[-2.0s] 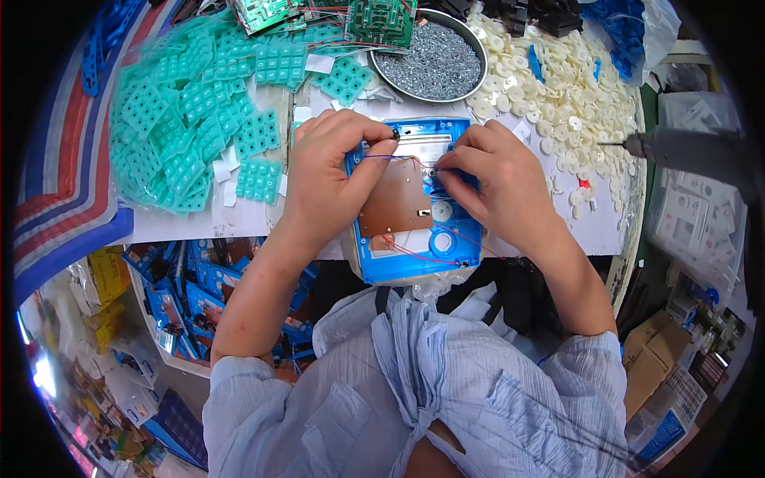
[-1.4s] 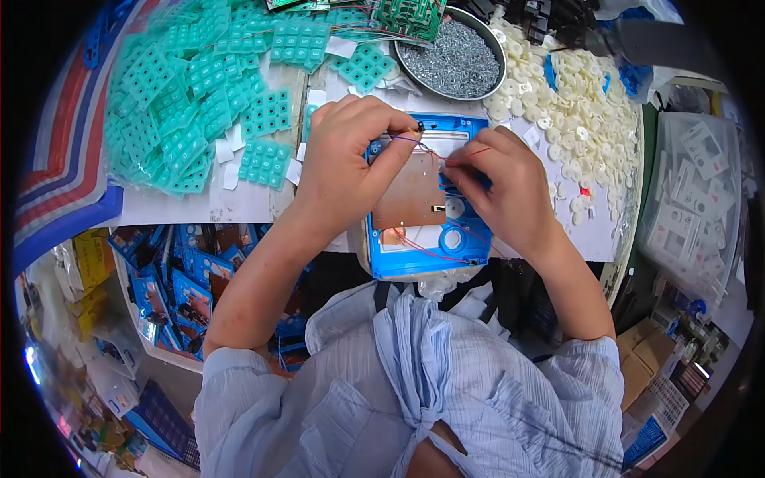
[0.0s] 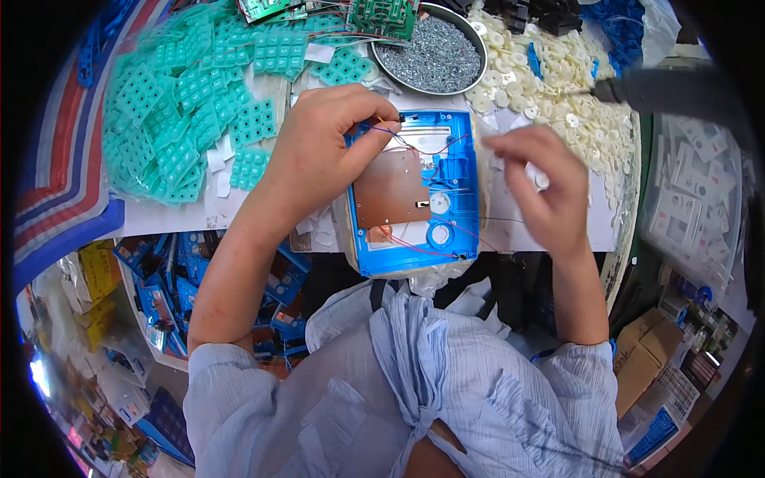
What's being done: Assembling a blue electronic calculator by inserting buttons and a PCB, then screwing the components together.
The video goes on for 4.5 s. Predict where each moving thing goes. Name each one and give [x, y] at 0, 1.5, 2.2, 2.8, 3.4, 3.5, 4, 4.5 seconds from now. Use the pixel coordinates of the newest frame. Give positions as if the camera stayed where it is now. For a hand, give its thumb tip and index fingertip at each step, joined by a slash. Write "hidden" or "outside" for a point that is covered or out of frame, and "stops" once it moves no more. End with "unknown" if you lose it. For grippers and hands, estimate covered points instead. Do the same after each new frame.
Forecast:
long black plastic module: hidden hidden hidden [516, 8] [472, 119] [449, 131] [428, 164] [420, 181]
left hand: [389, 130]/[388, 122] [398, 152]/[401, 142] [400, 172]/[417, 165] [393, 198]/[406, 184] [383, 204]/[396, 187] [377, 198]/[388, 184] [358, 147]/[358, 142] [347, 143]/[349, 135]
right hand: [500, 163]/[484, 136] [457, 152]/[439, 123] [516, 76]/[544, 29] [500, 7]/outside [452, 120]/[489, 97] [432, 138]/[471, 121] [435, 175]/[454, 162] [432, 187]/[442, 164]

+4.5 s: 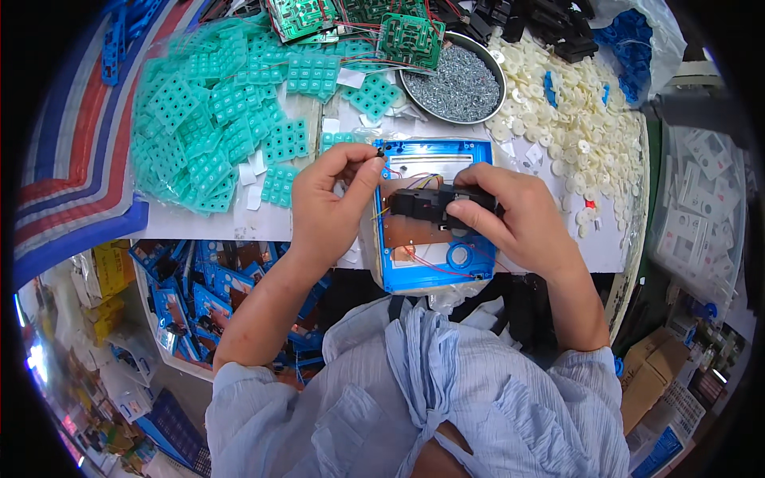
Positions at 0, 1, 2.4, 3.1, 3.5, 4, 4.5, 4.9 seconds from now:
long black plastic module: [442, 206] [442, 187] [437, 182] [425, 180] [424, 177] [422, 173] [430, 170] [430, 170]
gray electric screwdriver: [708, 114] [708, 114] [708, 114] [708, 114] [708, 114] [708, 114] [708, 114] [655, 113]
left hand: [375, 167]/[376, 159] [410, 183]/[403, 176] [408, 173]/[405, 166] [402, 161]/[388, 163] [406, 158]/[390, 160] [446, 87]/[432, 79] [459, 101]/[457, 101] [465, 133]/[465, 125]
right hand: [453, 212]/[463, 189] [459, 214]/[450, 165] [455, 211]/[433, 173] [461, 208]/[434, 168] [464, 209]/[431, 161] [454, 205]/[449, 148] [683, 335]/[715, 298] [653, 136]/[632, 33]

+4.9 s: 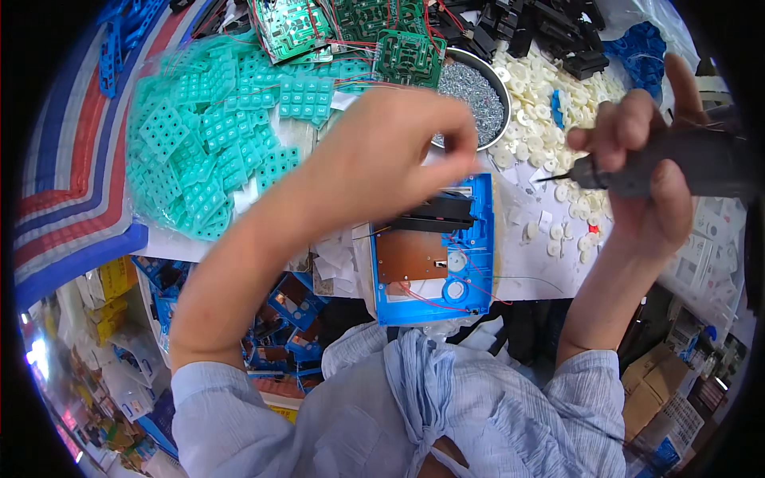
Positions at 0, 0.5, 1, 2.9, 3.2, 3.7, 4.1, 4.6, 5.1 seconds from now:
long black plastic module: [426, 213] [426, 213] [422, 213] [422, 211] [436, 212] [438, 204] [445, 194] [440, 190] [434, 186]
gray electric screwdriver: [675, 165] [649, 293] [640, 240] [556, 274] [626, 226] [704, 171] stops
left hand: [466, 167]/[466, 158] [445, 250]/[453, 236] [404, 240]/[394, 197] [415, 237]/[409, 205] [415, 241]/[413, 204] [413, 230]/[405, 182] [401, 231]/[368, 166] [404, 248]/[419, 192] [403, 248]/[415, 191]
right hand: [670, 195]/[658, 65] [608, 378]/[688, 259] [617, 272]/[653, 134] [400, 251]/[449, 193] [568, 289]/[600, 68] [477, 222]/[485, 172] [467, 225]/[468, 178] [462, 223]/[471, 166] [479, 210]/[460, 168]

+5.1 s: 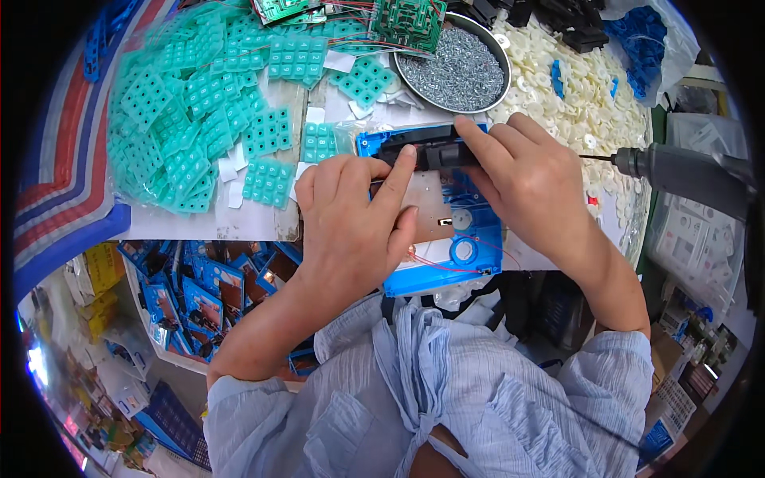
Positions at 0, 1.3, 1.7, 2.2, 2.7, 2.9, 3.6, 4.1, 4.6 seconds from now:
blue calculator casing with brown PCB and wires: [432, 210] [433, 209] [433, 209] [433, 209] [433, 209] [433, 209] [255, 290] hidden hidden
long black plastic module: [430, 149] [421, 153] [421, 153] [429, 153] [436, 154] [435, 155] [180, 244] hidden hidden
gray electric screwdriver: [693, 176] [693, 154] [682, 111] [690, 200] [661, 134] [649, 130] [668, 105] [716, 119] [696, 112]
left hand: [399, 213]/[412, 150] [452, 79]/[453, 71] [461, 73]/[453, 74] [471, 176]/[469, 169] [439, 176]/[443, 146] [439, 176]/[442, 146] [207, 284]/[174, 230] [200, 328]/[193, 326] [335, 304]/[338, 280]
right hand: [479, 173]/[460, 126] [710, 153]/[682, 76] [663, 98]/[641, 29] [683, 201]/[689, 107] [575, 103]/[584, 58] [519, 96]/[543, 83] [688, 78]/[674, 47] [701, 118]/[662, 41] [619, 35]/[617, 30]

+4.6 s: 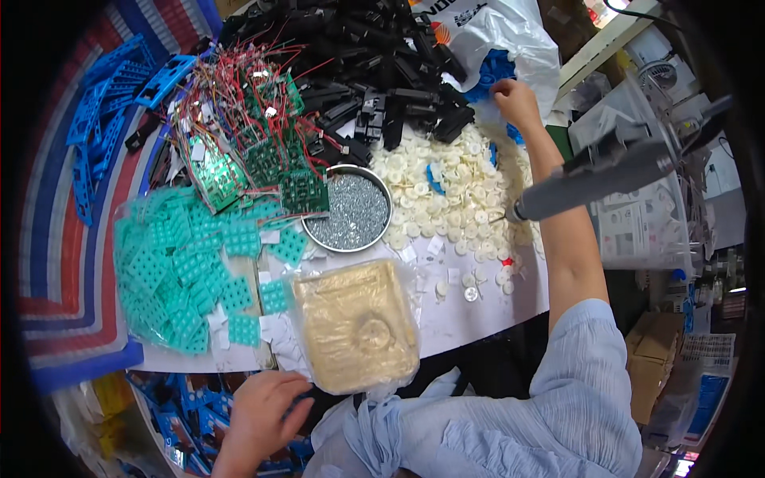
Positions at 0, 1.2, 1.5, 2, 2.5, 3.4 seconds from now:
round blue plastic button piece: hidden [522, 178] [393, 322] [381, 367] [379, 328] [378, 332]
left hand: [310, 404]/[306, 387] [345, 386]/[347, 377] [408, 352]/[417, 354] [380, 376]/[368, 395] [380, 386]/[378, 352] [149, 261]/[134, 251]
right hand: [494, 93]/[492, 89] [506, 185]/[520, 161] [408, 362]/[410, 328] [389, 355]/[392, 344] [386, 321]/[390, 313] [406, 353]/[388, 334]

